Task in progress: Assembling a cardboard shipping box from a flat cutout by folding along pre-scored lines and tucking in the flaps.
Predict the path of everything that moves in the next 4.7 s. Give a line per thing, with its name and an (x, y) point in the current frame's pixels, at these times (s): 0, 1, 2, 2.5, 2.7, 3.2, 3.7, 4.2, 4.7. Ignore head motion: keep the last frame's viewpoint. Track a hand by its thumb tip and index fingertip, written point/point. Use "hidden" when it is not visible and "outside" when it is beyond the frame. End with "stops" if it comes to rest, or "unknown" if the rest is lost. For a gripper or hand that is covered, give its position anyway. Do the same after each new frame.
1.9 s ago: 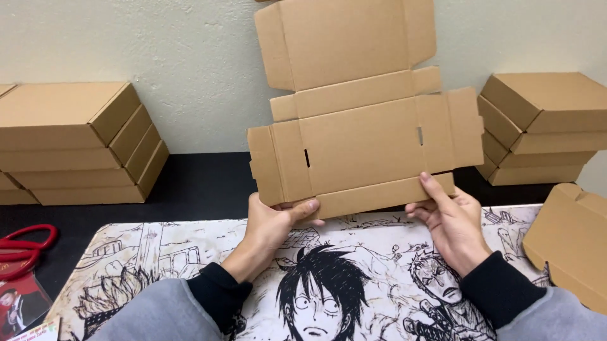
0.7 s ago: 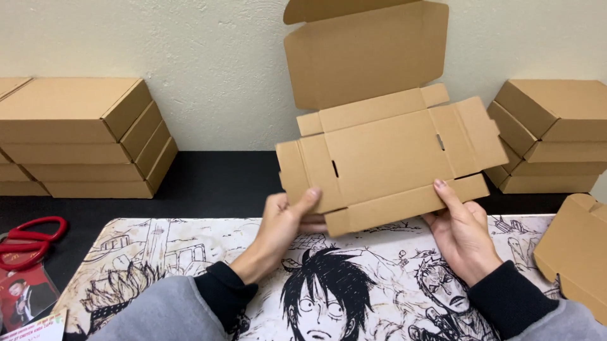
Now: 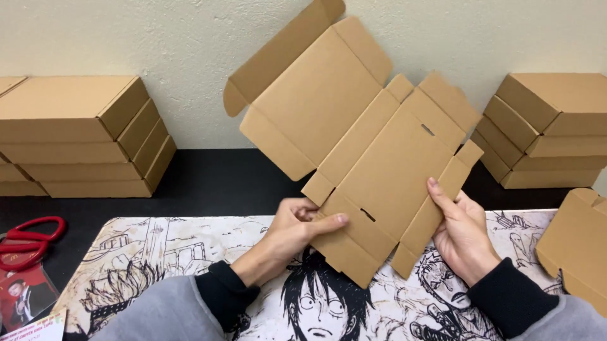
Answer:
brown foldable cardboard box: (365, 156) (353, 138) (316, 206) (331, 184) (344, 214) (355, 201) (302, 138) (299, 141) (317, 150)
left hand: (348, 219)/(347, 212) (273, 147)/(265, 153) (233, 122)/(231, 139) (279, 184)/(286, 172) (291, 202)/(297, 195) (300, 197)/(304, 185) (305, 173)/(286, 161) (301, 186)/(296, 187) (310, 192)/(305, 192)
right hand: (432, 183)/(434, 176) (426, 182)/(424, 174) (401, 195)/(404, 187) (423, 187)/(412, 185) (424, 191)/(409, 189) (440, 165)/(421, 170) (389, 221)/(403, 164) (399, 212)/(424, 148) (410, 195)/(415, 152)

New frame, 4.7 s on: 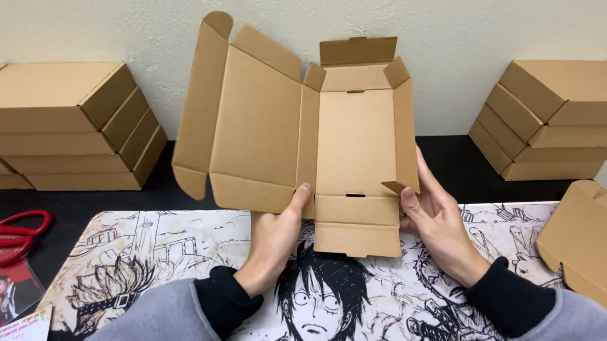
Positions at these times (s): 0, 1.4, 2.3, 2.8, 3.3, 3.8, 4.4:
brown foldable cardboard box: (313, 142) (403, 139) (376, 137) (377, 146) (372, 155) (339, 131) (332, 154)
left hand: (306, 186)/(302, 186) (348, 215)/(332, 156) (330, 194)/(329, 188) (324, 196)/(329, 198) (320, 203)/(312, 168) (319, 183)/(320, 177) (274, 151)/(289, 166)
right hand: (409, 189)/(414, 144) (382, 199)/(367, 197) (349, 239)/(345, 213) (332, 241)/(341, 229) (337, 239)/(353, 237) (345, 235)/(349, 225) (413, 182)/(407, 165)

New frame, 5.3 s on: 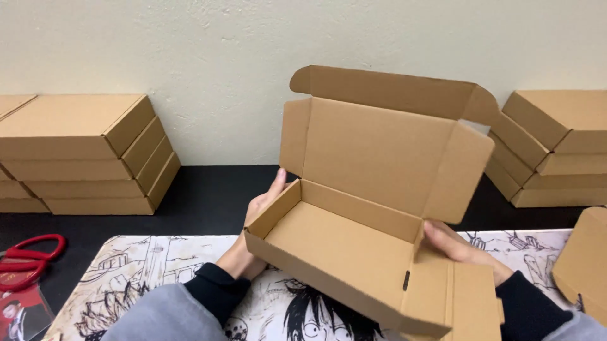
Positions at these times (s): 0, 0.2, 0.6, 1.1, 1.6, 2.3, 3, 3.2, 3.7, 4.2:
brown foldable cardboard box: (365, 213) (371, 207) (402, 160) (399, 163) (372, 163) (374, 200) (380, 224) (391, 209) (388, 224) (424, 190)
left hand: (286, 168)/(307, 189) (261, 181)/(290, 194) (351, 219)/(341, 187) (344, 222)/(342, 205) (358, 239)/(352, 224) (388, 317)/(379, 262) outside/(371, 321) outside/(379, 299) (397, 309)/(386, 259) (389, 275)/(382, 247)
right hand: (424, 224)/(396, 221) (424, 215)/(385, 212) (421, 220)/(410, 208) (410, 212)/(403, 209) (397, 235)/(397, 192) (379, 249)/(374, 228) (375, 254)/(363, 252) (371, 256)/(384, 270) (372, 259)/(357, 253) (381, 230)/(366, 229)

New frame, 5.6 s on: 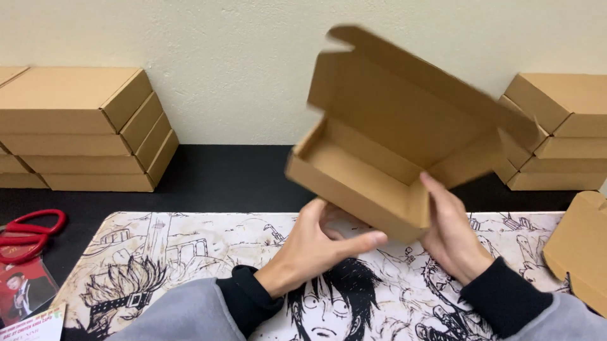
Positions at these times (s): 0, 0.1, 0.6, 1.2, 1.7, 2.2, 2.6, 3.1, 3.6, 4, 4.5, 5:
brown foldable cardboard box: (389, 152) (394, 155) (398, 171) (384, 165) (366, 156) (364, 161) (373, 184) (367, 194) (370, 204) (429, 186) (426, 151) (439, 149)
flat brown cardboard box cutout: (581, 246) (581, 246) (581, 246) (581, 246) (581, 246) (581, 246) (581, 246) (581, 246) (581, 246) (581, 246) outside outside
left hand: (381, 238)/(363, 203) (363, 237)/(332, 174) (365, 249)/(331, 149) (350, 213)/(329, 161) (325, 190)/(306, 160) (326, 181)/(299, 170) (335, 190)/(305, 136) (330, 187)/(305, 147) (337, 197)/(323, 170) (379, 210)/(389, 209) (407, 196)/(422, 174) (422, 180)/(428, 148)
right hand: (422, 176)/(405, 175) (435, 169)/(421, 183) (432, 172)/(433, 160) (436, 190)/(449, 149) (444, 186)/(430, 158) (405, 204)/(417, 167) (401, 203)/(429, 141) (400, 209)/(443, 141) (417, 199)/(428, 176) (553, 205)/(523, 175) (586, 226)/(604, 211) outside

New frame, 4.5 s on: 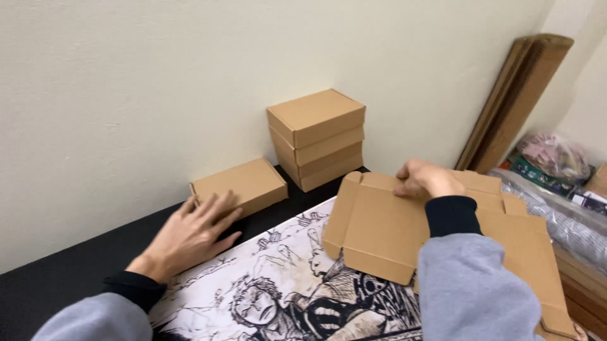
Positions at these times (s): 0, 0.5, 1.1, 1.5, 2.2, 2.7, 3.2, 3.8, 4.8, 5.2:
brown foldable cardboard box: (240, 189) (261, 180) (270, 176) (268, 177) (267, 183) stops
flat brown cardboard box cutout: (446, 242) (456, 243) (460, 240) (458, 239) (432, 216) (162, 280) (177, 332) (168, 328) (179, 325) (184, 322)
left hand: (237, 234)/(243, 210) (255, 212)/(252, 182) (265, 206)/(261, 177) (255, 209)/(257, 178) (208, 215)/(195, 163) (20, 227)/(38, 209) (76, 288)/(83, 272) (101, 278)/(97, 254) (103, 277)/(100, 256) (84, 286)/(86, 244)
right hand: (390, 193)/(400, 176) (410, 187)/(406, 172) (412, 189)/(409, 179) (411, 181)/(408, 174) (411, 139)/(413, 136) (235, 184)/(232, 161) (191, 239)/(188, 225) (187, 236)/(181, 220) (200, 243)/(202, 233) (149, 262)/(157, 260)

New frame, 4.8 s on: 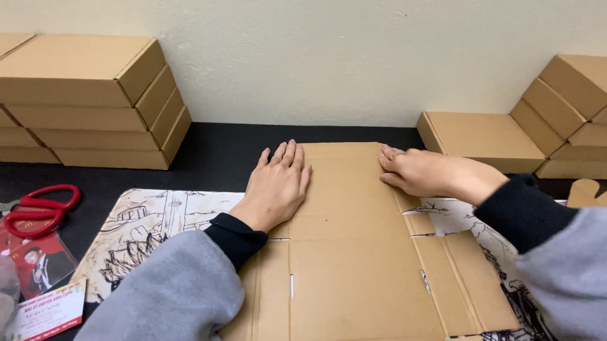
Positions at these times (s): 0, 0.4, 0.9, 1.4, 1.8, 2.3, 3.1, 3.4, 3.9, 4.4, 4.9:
left hand: (310, 168)/(301, 147) (297, 169)/(307, 132) (279, 173)/(296, 126) (281, 169)/(295, 135) (301, 167)/(300, 145) (309, 221)/(297, 154) (313, 215)/(283, 188) (303, 221)/(305, 169) (299, 238)/(306, 166) (302, 218)/(307, 166) (306, 212)/(306, 167)
right hand: (385, 176)/(379, 167) (322, 172)/(325, 172) (288, 187)/(279, 166) (304, 219)/(297, 167) (353, 198)/(358, 152) (396, 209)/(382, 151) (428, 209)/(393, 190) (415, 221)/(412, 208) (417, 229)/(389, 173) (395, 200)/(380, 173) (350, 206)/(334, 170)

